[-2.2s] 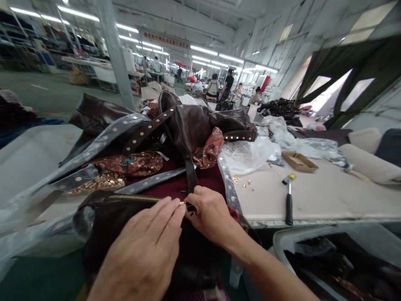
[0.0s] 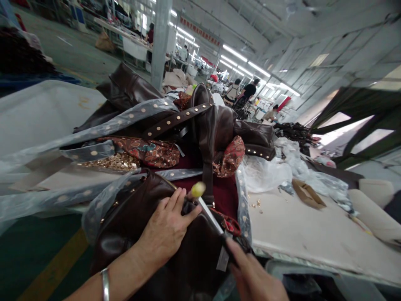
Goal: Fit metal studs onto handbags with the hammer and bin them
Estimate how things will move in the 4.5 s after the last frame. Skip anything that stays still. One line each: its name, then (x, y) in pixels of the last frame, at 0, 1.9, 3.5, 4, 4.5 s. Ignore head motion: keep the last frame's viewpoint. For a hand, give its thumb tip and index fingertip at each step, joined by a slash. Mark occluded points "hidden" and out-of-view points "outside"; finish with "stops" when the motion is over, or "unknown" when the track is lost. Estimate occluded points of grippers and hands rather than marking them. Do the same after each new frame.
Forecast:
dark brown leather handbag: (169, 242) outside outside outside outside
yellow-tipped hammer with black handle: (215, 223) (282, 214) stops
left hand: (185, 220)/(202, 206) outside outside unknown

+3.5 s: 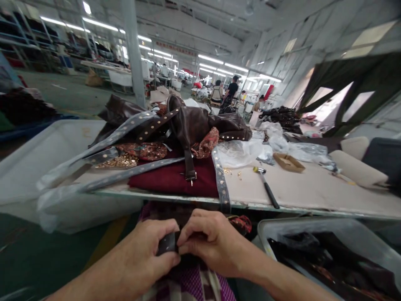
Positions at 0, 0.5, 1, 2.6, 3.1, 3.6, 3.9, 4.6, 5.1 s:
dark brown leather handbag: (197, 232) (205, 226) (211, 231) hidden hidden hidden hidden (187, 220) (187, 220)
clear plastic bag of gold studs: (119, 162) (119, 162) (119, 162) (119, 162) (119, 162) (120, 160) (118, 156) (134, 209) (178, 261)
red patterned fabric lining: (144, 151) (144, 151) (144, 151) (144, 151) (139, 138) (137, 143) (135, 140) (141, 145) (141, 145)
right hand: (179, 250)/(181, 247) (189, 254)/(172, 253) (216, 211)/(227, 218) (152, 182)/(143, 183) (143, 148)/(137, 140) (139, 151)/(140, 149) (145, 147)/(138, 141) (143, 204)/(136, 185) (182, 248)/(181, 247)

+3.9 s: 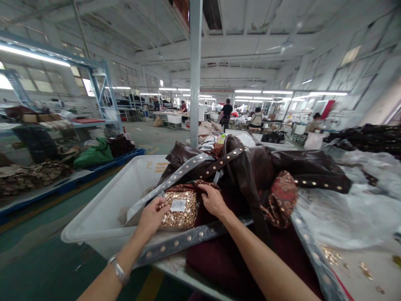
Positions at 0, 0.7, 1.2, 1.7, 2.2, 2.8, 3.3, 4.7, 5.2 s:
clear plastic bag of gold studs: (180, 209) hidden outside hidden hidden hidden hidden hidden hidden
left hand: (171, 205)/(168, 206) outside outside unknown

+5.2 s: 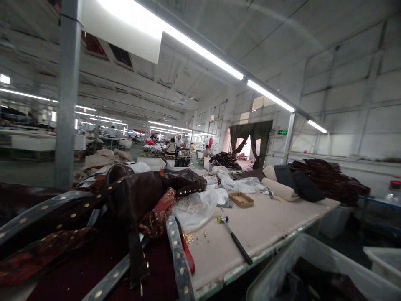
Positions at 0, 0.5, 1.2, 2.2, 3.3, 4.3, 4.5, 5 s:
clear plastic bag of gold studs: hidden hidden outside outside (143, 245) (139, 238) (140, 239) (141, 236)
left hand: (208, 182)/(196, 193) outside unknown

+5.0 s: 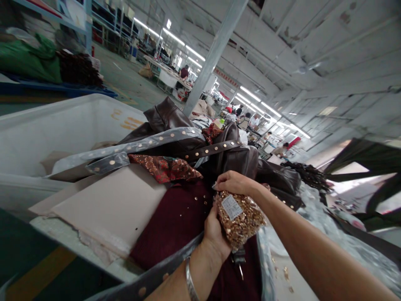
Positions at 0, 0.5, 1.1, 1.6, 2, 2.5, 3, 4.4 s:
clear plastic bag of gold studs: (239, 217) (237, 221) (238, 224) (236, 222) (234, 226) (231, 217) (235, 218) (236, 222)
left hand: (218, 201)/(235, 199) (216, 197)/(234, 195) (217, 200)/(235, 200) (216, 202)/(232, 200) (212, 197)/(235, 195) (210, 199)/(227, 194) (209, 198)/(232, 192) (211, 198)/(237, 194)
right hand: (216, 188)/(215, 190) (218, 189)/(215, 190) (213, 193)/(213, 193) (215, 184)/(218, 187) (210, 192)/(212, 191) (210, 185)/(214, 188) (209, 191)/(212, 192) (210, 191)/(214, 193)

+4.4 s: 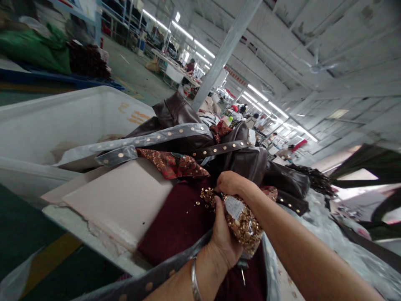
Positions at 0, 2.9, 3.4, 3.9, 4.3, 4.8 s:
clear plastic bag of gold studs: (242, 222) (308, 238) (305, 235) (321, 246) stops
right hand: (216, 190)/(220, 192) (306, 220)/(308, 221) (321, 231)/(322, 233) (340, 259)/(337, 254) outside/(309, 296) (219, 219)/(216, 213)

